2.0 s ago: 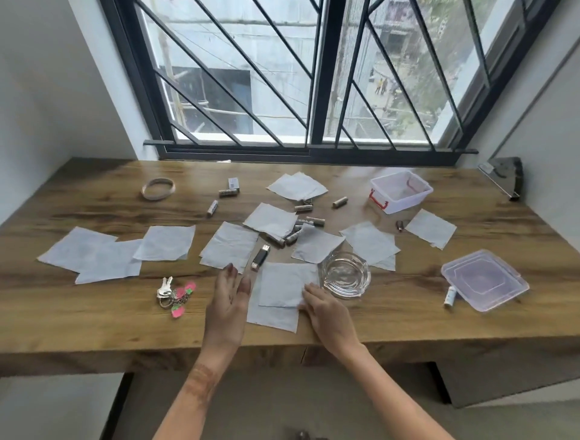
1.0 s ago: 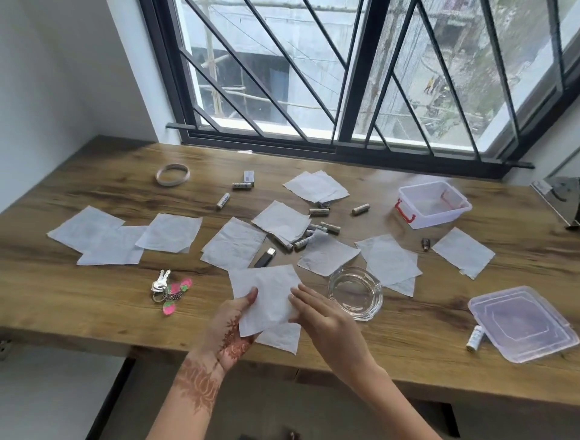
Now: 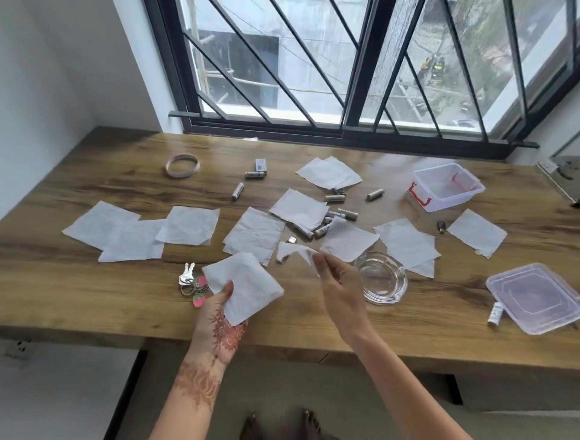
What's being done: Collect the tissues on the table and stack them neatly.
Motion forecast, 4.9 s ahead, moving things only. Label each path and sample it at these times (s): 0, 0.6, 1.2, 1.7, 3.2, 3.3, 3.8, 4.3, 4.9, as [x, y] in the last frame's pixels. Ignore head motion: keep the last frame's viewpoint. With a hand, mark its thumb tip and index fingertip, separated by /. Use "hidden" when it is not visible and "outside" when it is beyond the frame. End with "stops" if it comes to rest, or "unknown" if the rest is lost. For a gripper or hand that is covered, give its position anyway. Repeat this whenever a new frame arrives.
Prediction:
white tissue: [297, 253] [232, 256] [186, 268] [198, 256] hidden hidden hidden hidden hidden
white tissue: [255, 234] [255, 234] [249, 231] [254, 208] [248, 236] [250, 233] hidden hidden hidden
white tissue: [299, 210] [299, 210] [299, 210] [299, 210] [278, 186] [271, 190] [267, 232] [270, 238] hidden
white tissue: [348, 239] [348, 239] [348, 239] [348, 239] [348, 239] [348, 239] [348, 239] [346, 234] [310, 217]
stack of white tissues: hidden [231, 262] [193, 272] [203, 262] [246, 237] [248, 235] [264, 233] [267, 239] [272, 245]
left hand: [235, 277]/[251, 276] [227, 262]/[250, 261] [185, 261]/[197, 256] [195, 251]/[206, 245] [231, 224]/[240, 221] [236, 221]/[247, 219] [261, 224]/[272, 223] [261, 229]/[267, 227] [264, 233]/[276, 236]
right hand: [313, 253]/[301, 250] [214, 284]/[224, 256] [262, 251]/[255, 253] [260, 210]/[257, 211] [282, 199]/[279, 197] [274, 209]/[270, 201] [288, 232]/[289, 219] [355, 266]/[344, 266] [300, 239]/[296, 230]

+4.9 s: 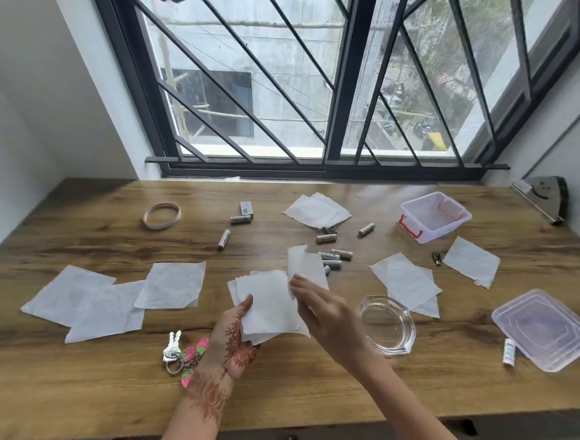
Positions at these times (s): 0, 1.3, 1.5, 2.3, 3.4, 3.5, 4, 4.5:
white tissue: [306, 270] [320, 284] [333, 276] hidden hidden hidden hidden hidden
white tissue: [405, 280] [418, 281] [419, 273] [367, 274] [361, 281] hidden hidden hidden
white tissue: [429, 308] [429, 308] [429, 308] [429, 308] [393, 253] [382, 265] [367, 283] [371, 278]
stack of white tissues: [268, 305] [321, 287] [335, 279] [353, 280] [350, 285] [351, 284] [357, 284] [363, 279]
left hand: [258, 292]/[271, 293] [309, 280]/[314, 271] [337, 266]/[326, 266] [352, 265]/[372, 269] [340, 273]/[345, 269] [341, 270]/[349, 266] [345, 269]/[349, 269] [345, 263]/[353, 266]
right hand: [298, 297]/[293, 287] [384, 266]/[377, 270] [384, 262]/[378, 270] [368, 296]/[353, 294] [382, 258]/[380, 235] [376, 268]/[366, 243] [381, 270]/[373, 247] [468, 272]/[467, 279]

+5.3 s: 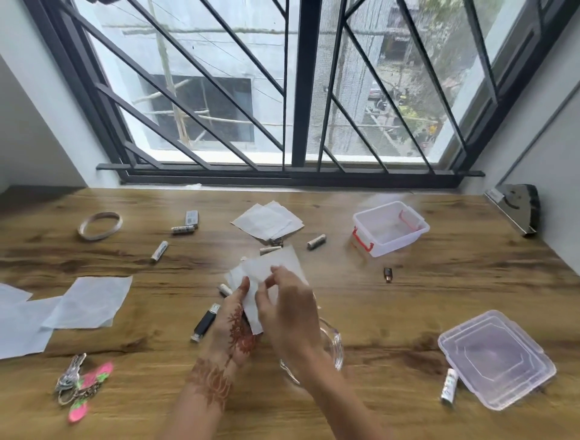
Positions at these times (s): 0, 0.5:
white tissue: [274, 268] [237, 279]
stack of white tissues: [258, 286] [236, 282]
right hand: [261, 283]/[265, 285] [260, 241]/[264, 246]

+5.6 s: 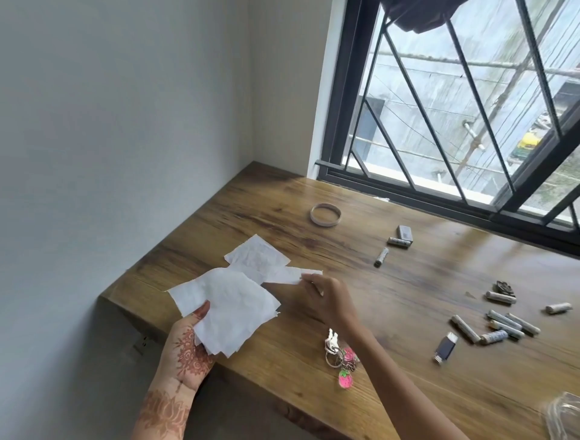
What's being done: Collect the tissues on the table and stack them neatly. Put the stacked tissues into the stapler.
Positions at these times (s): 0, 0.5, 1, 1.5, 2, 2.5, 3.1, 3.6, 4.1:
white tissue: [292, 275] [270, 286] [243, 300] [220, 306] [239, 301] hidden hidden hidden hidden
white tissue: [256, 256] [256, 256] [256, 256] [255, 253] [250, 250] [276, 291] hidden hidden hidden
stack of white tissues: hidden hidden [237, 306] [209, 310] [233, 303] [274, 298] [384, 307] [572, 361] outside

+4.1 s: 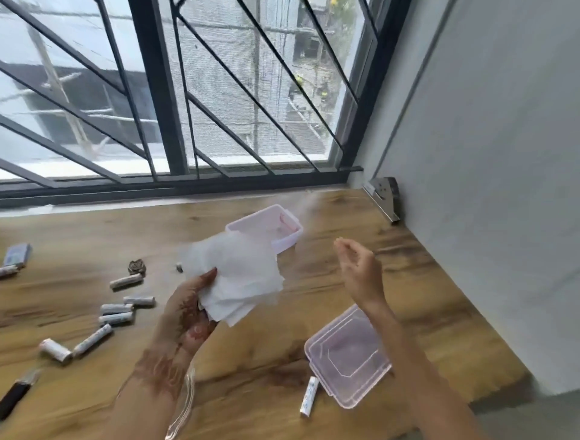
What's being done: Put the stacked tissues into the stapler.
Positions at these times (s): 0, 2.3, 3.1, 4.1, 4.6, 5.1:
stack of white tissues: [234, 274] [93, 340] [181, 320] hidden hidden [218, 332]
fan-shaped metal tissue holder: [384, 199] [230, 350] [211, 425] hidden hidden [242, 329]
left hand: [223, 264]/[237, 261] [74, 337]/[100, 314] [165, 312]/[193, 308] unknown
right hand: [335, 244]/[334, 241] [227, 374]/[246, 372] [211, 314]/[204, 287] unknown

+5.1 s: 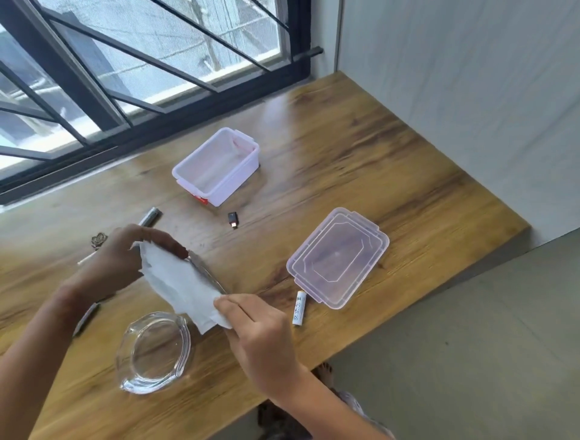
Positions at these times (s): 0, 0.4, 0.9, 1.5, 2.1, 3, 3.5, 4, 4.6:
stack of white tissues: [181, 283] [182, 287] [180, 294] [166, 302] [125, 292] outside [352, 18] [349, 41] [354, 36]
fan-shaped metal tissue holder: [207, 273] [206, 275] [212, 289] [205, 305] [168, 292] [323, 18] [350, 39] [350, 59] [354, 53]
left hand: [163, 265]/[184, 255] [147, 274]/[183, 248] [150, 277]/[170, 234] [205, 310]/[189, 274] [205, 312]/[195, 257] [334, 75]/[351, 34] [355, 84]/[367, 54] [357, 100]/[358, 76] [356, 102]/[349, 75]
right hand: [227, 306]/[218, 296] [224, 306]/[216, 297] [211, 319]/[225, 284] [214, 329]/[238, 281] [203, 309]/[202, 287] [329, 67]/[339, 61] [354, 81]/[356, 75] [355, 96]/[356, 85] [356, 89]/[377, 69]

